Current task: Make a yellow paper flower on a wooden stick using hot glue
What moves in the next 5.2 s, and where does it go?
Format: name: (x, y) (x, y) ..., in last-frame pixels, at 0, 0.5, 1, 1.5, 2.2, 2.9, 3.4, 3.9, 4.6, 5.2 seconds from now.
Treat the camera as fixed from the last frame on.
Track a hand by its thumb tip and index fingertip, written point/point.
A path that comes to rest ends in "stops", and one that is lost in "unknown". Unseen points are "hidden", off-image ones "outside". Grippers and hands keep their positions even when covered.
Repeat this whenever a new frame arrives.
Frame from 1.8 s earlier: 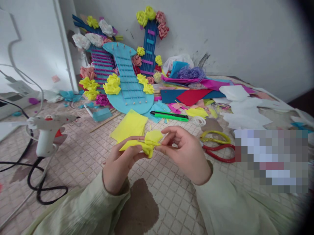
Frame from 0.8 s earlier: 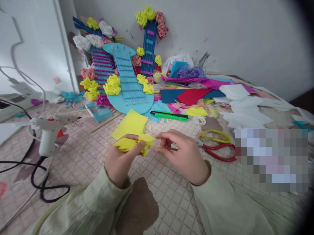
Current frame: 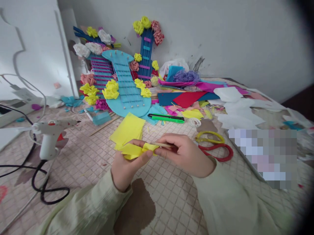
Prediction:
yellow paper flower: (141, 150) (142, 154) (144, 156) (146, 154) (149, 161) (146, 162) (147, 165) (146, 164) (149, 162) (149, 150)
thin wooden stick: (163, 146) (162, 146) (170, 152) (171, 149) (164, 156) (153, 151) (155, 150) (152, 149) (156, 148) (174, 141)
left hand: (150, 151)/(146, 148) (151, 154)/(148, 151) (154, 156)/(152, 154) (153, 157)/(154, 156) (154, 160)/(156, 151) (151, 154)/(154, 152) (152, 153)/(155, 153) (150, 152)/(154, 150) (151, 157)/(155, 147) (148, 162)/(151, 137)
right hand: (156, 151)/(157, 153) (157, 151)/(155, 149) (159, 155)/(160, 155) (158, 153)/(159, 153) (155, 158)/(158, 159) (156, 153)/(148, 148) (157, 153)/(149, 145) (159, 151)/(145, 150) (154, 149)/(149, 144) (164, 138)/(161, 131)

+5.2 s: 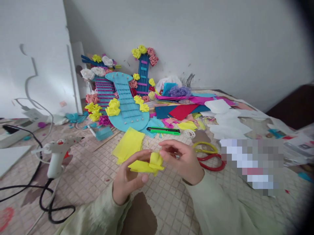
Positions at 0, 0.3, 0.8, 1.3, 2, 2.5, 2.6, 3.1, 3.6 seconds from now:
yellow paper flower: (150, 165) (150, 168) (150, 166) (148, 165) (146, 167) (146, 167) (146, 167) (145, 164) (142, 163)
thin wooden stick: (171, 155) (170, 156) (168, 154) (167, 155) (163, 160) stops
left hand: (149, 176)/(151, 153) (156, 171)/(159, 162) (153, 167)/(155, 160) (152, 166)/(154, 161) (151, 162)/(150, 166) (151, 162)/(149, 164) (150, 161)/(150, 163) (150, 163)/(149, 156) (149, 163)/(148, 157)
right hand: (162, 153)/(159, 147) (160, 157)/(157, 150) (161, 154)/(159, 148) (158, 157)/(156, 151) (155, 161)/(152, 158) (155, 161)/(150, 162) (155, 160)/(150, 161) (157, 158)/(154, 161) (156, 161)/(153, 161)

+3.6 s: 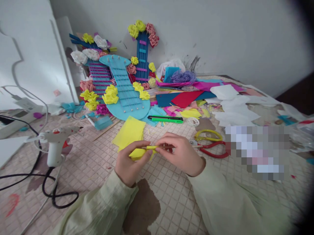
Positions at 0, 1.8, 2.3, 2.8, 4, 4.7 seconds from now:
yellow paper flower: (144, 151) (148, 148) (148, 149) (152, 147) (151, 147) hidden
white hot glue gun: (57, 141) (19, 150) (65, 174) (124, 204) (144, 185) (144, 184)
left hand: (151, 151)/(150, 145) (39, 154)/(40, 159) unknown
right hand: (158, 149)/(155, 149) (162, 143)/(158, 146) stops

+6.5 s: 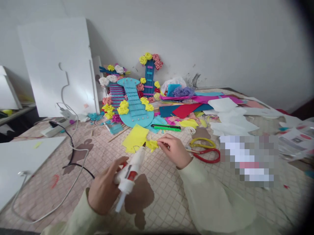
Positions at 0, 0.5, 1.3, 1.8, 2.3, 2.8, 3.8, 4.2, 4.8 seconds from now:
yellow paper flower: (151, 145) (150, 145) (149, 144) (147, 147) (145, 147) (145, 146) (142, 147) (141, 144) (140, 142)
thin wooden stick: (165, 146) (164, 146) (167, 144) (165, 146) (162, 147) (162, 148) (161, 151) (159, 148) (157, 148)
white hot glue gun: (130, 174) (115, 160) (91, 137) stops
right hand: (159, 143)/(156, 145) (160, 142)/(156, 144) (158, 143)/(156, 145) (157, 144)/(153, 145) (157, 145)/(152, 145) (156, 147)/(153, 146) (153, 151)/(152, 148) (156, 148)/(152, 144) (157, 148)/(154, 142)

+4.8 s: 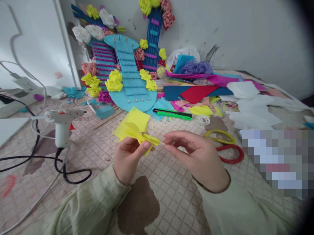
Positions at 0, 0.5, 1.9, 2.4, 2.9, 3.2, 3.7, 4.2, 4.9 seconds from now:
yellow paper flower: (141, 136) (140, 135) (153, 138) (153, 138) (163, 119) (159, 130) (164, 133) (158, 131) (158, 132)
thin wooden stick: (169, 146) (168, 148) (188, 153) (188, 153) (188, 153) hidden hidden hidden hidden
left hand: (147, 143)/(149, 139) (147, 142)/(149, 139) (160, 152)/(154, 139) (157, 149)/(155, 139) (170, 134)/(168, 124) (166, 141)/(162, 131) (164, 138)/(165, 134) (157, 134)/(159, 129) (155, 134)/(158, 131)

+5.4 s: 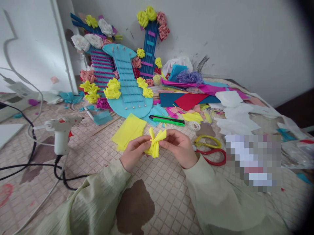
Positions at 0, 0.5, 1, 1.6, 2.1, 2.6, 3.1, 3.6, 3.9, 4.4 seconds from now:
yellow paper flower: (155, 142) (154, 142) (153, 144) (151, 148) (151, 144) (153, 150) (153, 147) (154, 149) (152, 147) (150, 147)
left hand: (152, 142)/(154, 140) (151, 141)/(152, 140) (152, 140)/(156, 140) (151, 141)/(152, 141) (157, 149)/(156, 140) (158, 155)/(156, 150) (155, 148)/(151, 144) (154, 144)/(153, 139) (153, 143)/(152, 137) (153, 144)/(152, 135)
right hand: (160, 143)/(163, 136) (160, 144)/(160, 140) (156, 150)/(158, 145) (157, 150)/(157, 147) (160, 148)/(159, 138) (162, 151)/(166, 149) (161, 145)/(161, 137) (158, 148)/(157, 144) (158, 148)/(155, 146) (157, 148)/(154, 148)

